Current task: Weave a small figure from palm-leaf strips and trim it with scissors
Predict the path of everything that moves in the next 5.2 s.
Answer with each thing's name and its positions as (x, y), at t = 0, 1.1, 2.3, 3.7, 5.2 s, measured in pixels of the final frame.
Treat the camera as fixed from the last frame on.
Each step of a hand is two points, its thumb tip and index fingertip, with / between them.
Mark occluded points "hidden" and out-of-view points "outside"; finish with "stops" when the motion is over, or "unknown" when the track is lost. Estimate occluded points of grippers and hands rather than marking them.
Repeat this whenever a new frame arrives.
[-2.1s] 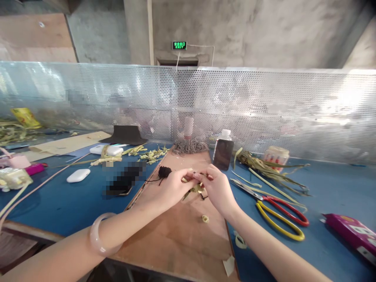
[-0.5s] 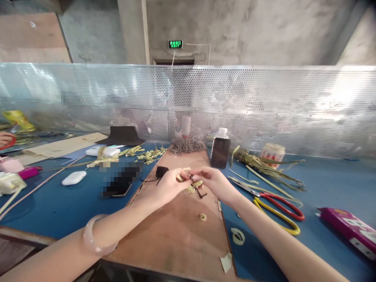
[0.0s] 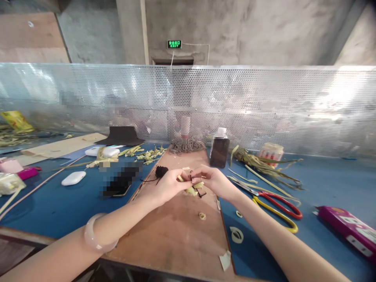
left hand: (195, 184)/(191, 186) (192, 175)/(187, 174) (190, 178)/(192, 180) (190, 179)/(185, 171) (188, 182)/(187, 171)

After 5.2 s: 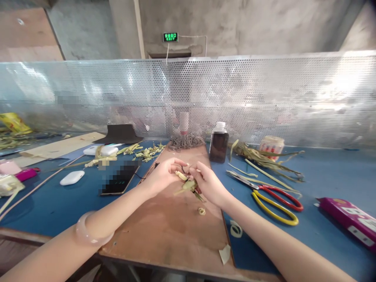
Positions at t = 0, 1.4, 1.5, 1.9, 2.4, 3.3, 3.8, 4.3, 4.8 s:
woven palm-leaf figure: (187, 183) (188, 197) stops
left hand: (187, 178)/(185, 167) (187, 197)/(192, 186) (187, 196)/(192, 185) (191, 193)/(192, 181) (191, 189)/(188, 179) (190, 188)/(189, 185) (191, 189)/(190, 185) (190, 190)/(191, 189) (191, 188)/(191, 188)
right hand: (191, 169)/(192, 176) (192, 204)/(193, 202) (192, 199)/(193, 202) (192, 200)/(193, 200) (191, 196)/(195, 198) (195, 193)/(191, 195) stops

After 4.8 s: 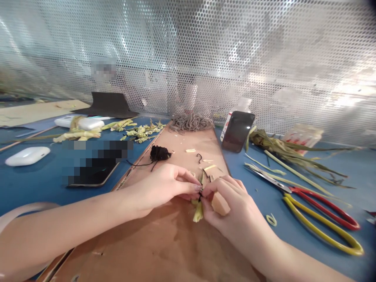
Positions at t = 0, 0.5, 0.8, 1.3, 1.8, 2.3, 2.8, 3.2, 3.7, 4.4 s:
left hand: (204, 189)/(202, 188) (202, 189)/(202, 189) (197, 190)/(201, 190) (199, 196)/(203, 199) (198, 192)/(200, 195) (199, 193)/(201, 197) (199, 192)/(199, 194) (198, 193)/(198, 197) (195, 197)/(195, 199) (195, 199)/(194, 201)

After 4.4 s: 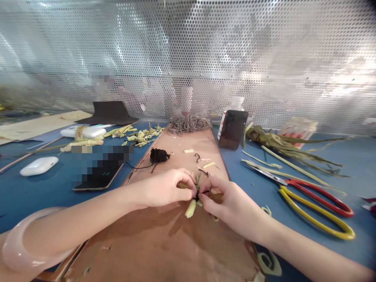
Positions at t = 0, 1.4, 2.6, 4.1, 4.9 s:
left hand: (193, 196)/(192, 198) (195, 199)/(194, 200) (186, 201)/(201, 207) (191, 200)/(198, 197) (191, 206)/(199, 203)

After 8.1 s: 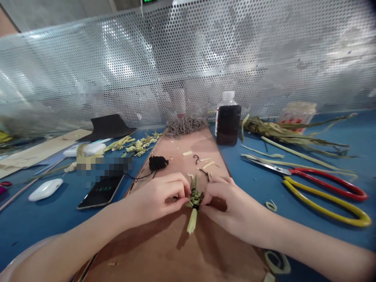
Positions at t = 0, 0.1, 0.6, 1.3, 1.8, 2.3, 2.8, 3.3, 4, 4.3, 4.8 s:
woven palm-leaf figure: (194, 202) (195, 202) (196, 198) (196, 194) (195, 194) (195, 195) (199, 186) (192, 185) (194, 189) (195, 197) (193, 190)
short black yarn piece: (196, 206) (197, 205) (197, 201) (197, 198) (196, 197) (194, 195) (195, 182) (193, 173) (194, 176) (196, 185) (194, 179)
left hand: (186, 197)/(181, 207) (185, 197)/(181, 207) (181, 194)/(177, 204) (176, 191)/(184, 198) (181, 199)/(194, 190) (189, 196)/(200, 193) (187, 189)/(193, 182) (188, 178)/(189, 183) (192, 188)/(191, 179) (191, 195)/(190, 190) (187, 190)/(186, 183)
right hand: (206, 207)/(207, 214) (208, 206)/(211, 214) (216, 204)/(218, 211) (218, 202)/(221, 211) (212, 200)/(211, 198) (205, 197)/(200, 190) (202, 189)/(198, 178) (205, 186)/(200, 179) (204, 189)/(202, 184) (205, 196)/(204, 195) (207, 197)/(202, 183)

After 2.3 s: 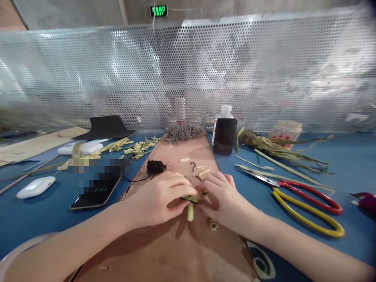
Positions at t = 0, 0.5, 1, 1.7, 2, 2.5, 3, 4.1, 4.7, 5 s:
woven palm-leaf figure: (192, 201) (196, 191) (191, 190) (192, 194) (192, 202) (191, 195) (193, 184) (188, 208) stops
short black yarn piece: (191, 201) (192, 187) (192, 178) (193, 182) (194, 191) (192, 185) (191, 179) (189, 212) stops
left hand: (186, 201)/(197, 198) (185, 194)/(190, 187) (188, 184)/(187, 188) (190, 193)/(189, 185) (189, 199)/(188, 195) (185, 195)/(185, 188) (181, 188)/(188, 178) (182, 210)/(186, 212) (180, 211)/(186, 202) (181, 209)/(184, 209)
right hand: (200, 203)/(196, 196) (198, 195)/(195, 184) (203, 192)/(199, 185) (201, 195)/(200, 189) (202, 201)/(202, 200) (204, 203)/(200, 189) (206, 187)/(196, 180) (199, 210)/(194, 210) (203, 213)/(196, 207) (197, 208)/(195, 208)

